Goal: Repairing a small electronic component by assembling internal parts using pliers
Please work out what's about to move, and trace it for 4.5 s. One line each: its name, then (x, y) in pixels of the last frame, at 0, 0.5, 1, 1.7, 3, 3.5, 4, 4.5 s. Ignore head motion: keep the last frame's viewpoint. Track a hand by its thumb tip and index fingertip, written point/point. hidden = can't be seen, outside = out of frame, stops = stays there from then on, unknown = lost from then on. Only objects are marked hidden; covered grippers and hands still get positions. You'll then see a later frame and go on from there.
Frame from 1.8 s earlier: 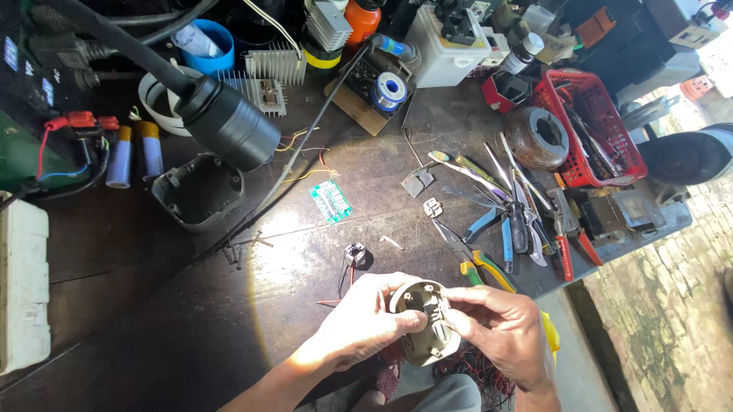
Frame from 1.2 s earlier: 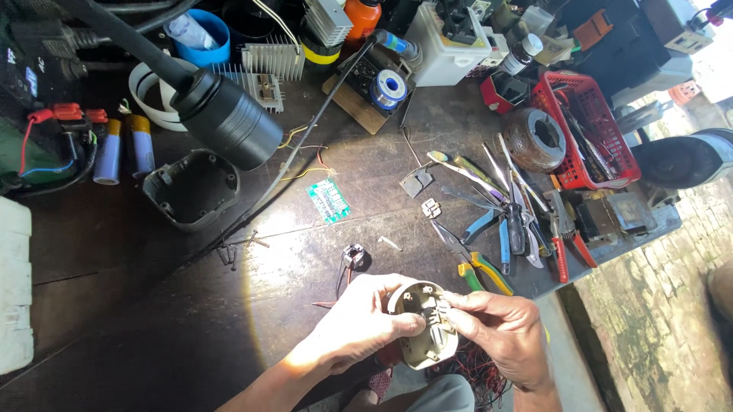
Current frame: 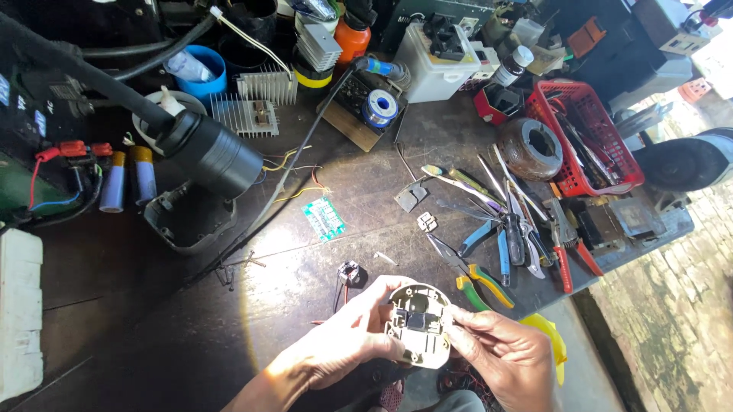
beige round plastic housing: (420, 325) (424, 325) (426, 326) (426, 327) (369, 341) (381, 353) (378, 356) (378, 340)
small white socket block with metal contacts: (446, 322) (451, 323) (451, 325) (451, 327) (434, 303) (438, 306) (438, 306) hidden
small black switch component: (416, 320) (420, 322) (421, 322) (422, 322) (367, 332) (377, 341) (376, 344) (379, 328)
left hand: (407, 359)/(424, 296) (412, 360)/(428, 293) (415, 359)/(431, 294) (413, 362)/(428, 299) (357, 341)/(365, 303) (372, 358)/(377, 317) (372, 353)/(377, 321) (375, 336)/(378, 313)
right hand: (450, 335)/(448, 312) (458, 336)/(459, 312) (460, 338)/(462, 312) (457, 339)/(459, 316) (447, 305)/(452, 296) (391, 359)/(394, 339) (390, 356)/(385, 346) (394, 328)/(391, 325)

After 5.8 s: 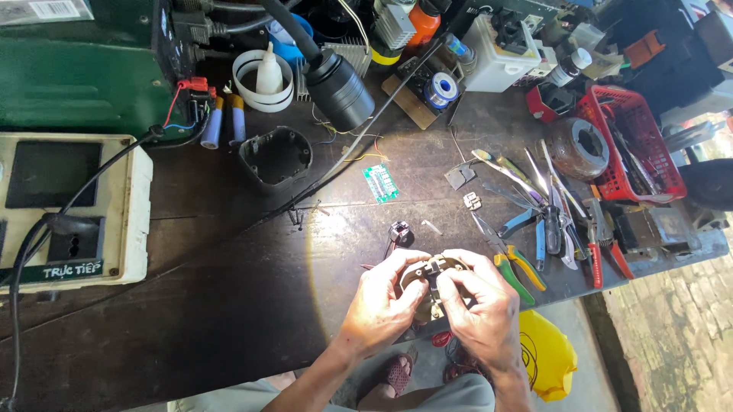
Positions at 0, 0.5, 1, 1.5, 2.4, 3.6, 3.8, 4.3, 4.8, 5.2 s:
beige round plastic housing: (433, 288) (431, 287) (432, 288) (434, 281) (433, 286) (439, 294) (440, 293) (443, 297) (440, 303) (434, 298)
small black switch component: (433, 278) (432, 278) (433, 279) (435, 272) (436, 275) (438, 284) (439, 283) (444, 287) (439, 297) (434, 293)
left hand: (421, 285)/(433, 264) (420, 281)/(430, 264) (427, 286)/(432, 268) (427, 286)/(434, 277) (435, 285)/(438, 275) (440, 293)/(443, 280) (441, 293)/(444, 282) (441, 296)/(447, 279) (429, 307)/(449, 280) (415, 302)/(441, 280)
right hand: (444, 276)/(439, 276) (447, 278)/(438, 280) (447, 278)/(439, 281) (448, 280)/(439, 286) (451, 283)/(446, 289) (451, 288)/(443, 288) (452, 290)/(444, 290) (452, 293)/(440, 289) (454, 294)/(447, 298) (447, 289)/(450, 298)

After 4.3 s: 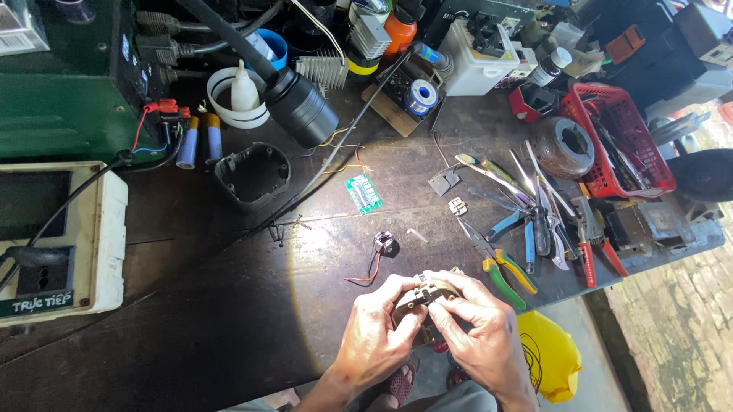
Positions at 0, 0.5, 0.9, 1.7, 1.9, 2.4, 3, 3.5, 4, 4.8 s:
small black switch component: (426, 299) (423, 308) (418, 304) (423, 309) (424, 310) (427, 306) hidden hidden (425, 317) (420, 316)
left hand: (423, 308)/(429, 290) (412, 320)/(432, 290) (399, 315)/(425, 291) (421, 306)/(429, 298) (421, 304)/(428, 298) (426, 304)/(426, 296) (380, 296)/(384, 287) (388, 302)/(389, 289) (414, 314)/(416, 296) (430, 347)/(433, 320)
right hand: (434, 304)/(423, 301) (437, 305)/(431, 309) (431, 300)/(435, 309) (436, 308)/(430, 303) (490, 315)/(478, 300) (452, 331)/(463, 296) (443, 315)/(472, 289) (445, 325)/(482, 301) (474, 342)/(480, 317) (439, 332)/(437, 305)

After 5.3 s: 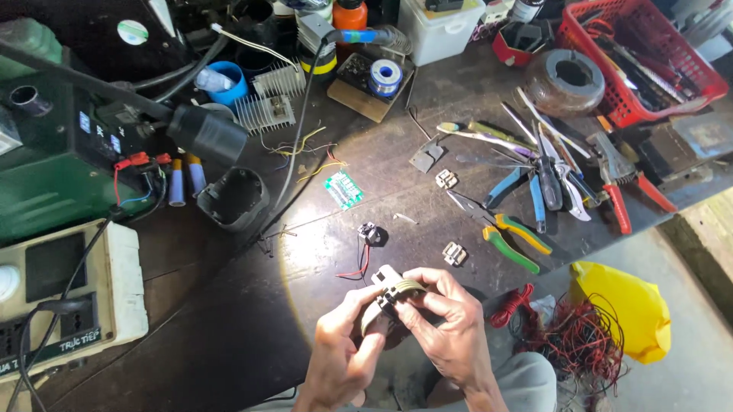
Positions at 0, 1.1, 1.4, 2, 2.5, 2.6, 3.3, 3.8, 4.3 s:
beige round plastic housing: (393, 304) (373, 293) (369, 291) (373, 290) (345, 266) (343, 266) (354, 264) stops
small black switch component: (392, 301) (433, 277) (442, 305) (446, 322) (464, 310) (465, 314) (449, 335) (441, 327) (424, 305)
left hand: (384, 323)/(392, 288) (365, 301)/(371, 275) (358, 300)/(367, 274) (363, 296)/(370, 270) (335, 288)/(324, 260) (328, 286)/(320, 254) (454, 353)/(442, 311) (446, 344)/(439, 308) (427, 312)/(423, 290)
right hand: (400, 304)/(398, 298) (441, 283)/(437, 272) (440, 308)/(433, 300) (441, 320)/(441, 318) (461, 311)/(459, 304) (462, 315)/(462, 309) (459, 339)/(452, 328) (457, 338)/(444, 324) (563, 250)/(567, 238)

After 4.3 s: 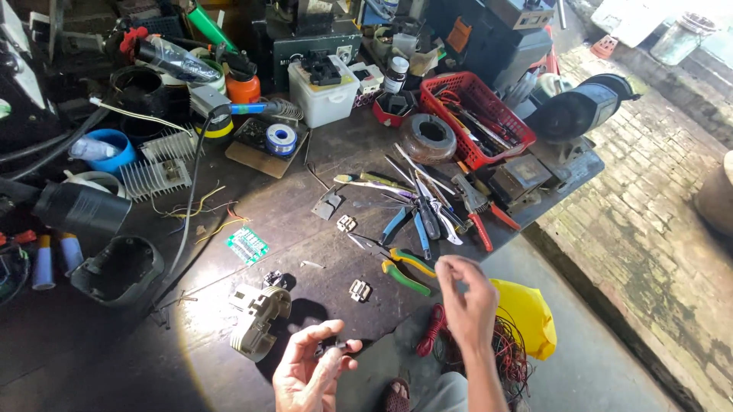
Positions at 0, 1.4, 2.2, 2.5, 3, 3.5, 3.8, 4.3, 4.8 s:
small black switch component: (332, 346) (337, 337) (332, 334) (330, 344) (329, 358) (324, 361) (316, 369) (294, 365) (299, 361)
blue-handled flush cutters: (410, 220) (442, 212) (414, 324) (405, 334) (376, 327) (358, 353) (346, 362) (355, 355) (357, 347)
left hand: (336, 352)/(331, 331) (324, 343)/(333, 322) (334, 352)/(332, 329) (331, 360)/(332, 343) (332, 372)/(324, 345) (325, 378)/(318, 359) (321, 384)/(314, 360) (296, 376)/(294, 349) (300, 375)/(300, 344)
right hand: (438, 272)/(440, 262) (462, 223)/(446, 231) (414, 353)/(397, 342) (394, 360)/(384, 325) (346, 352)/(353, 330) (338, 365)/(340, 341) (323, 380)/(329, 349) (328, 371)/(329, 340) (352, 370)/(331, 329)

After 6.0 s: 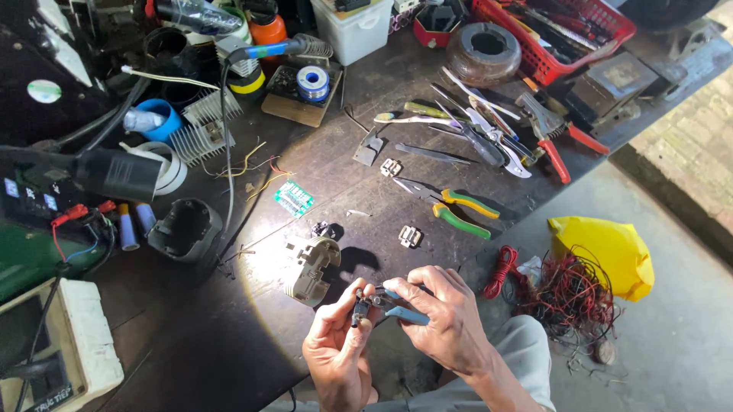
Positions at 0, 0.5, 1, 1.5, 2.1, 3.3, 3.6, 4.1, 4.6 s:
left hand: (365, 322)/(354, 296) (369, 323)/(358, 299) (371, 324)/(360, 296) (368, 317)/(361, 287) (366, 318)/(363, 289) (364, 317)/(355, 293) (369, 321)/(359, 296) (374, 321)/(365, 304) (379, 325)/(372, 309)
right hand: (401, 307)/(388, 282) (408, 299)/(396, 285) (423, 321)/(407, 286) (394, 304)/(398, 270) (412, 302)/(399, 280) (393, 326)/(394, 277) (394, 317)/(395, 288) (396, 316)/(407, 310) (394, 321)/(403, 297)

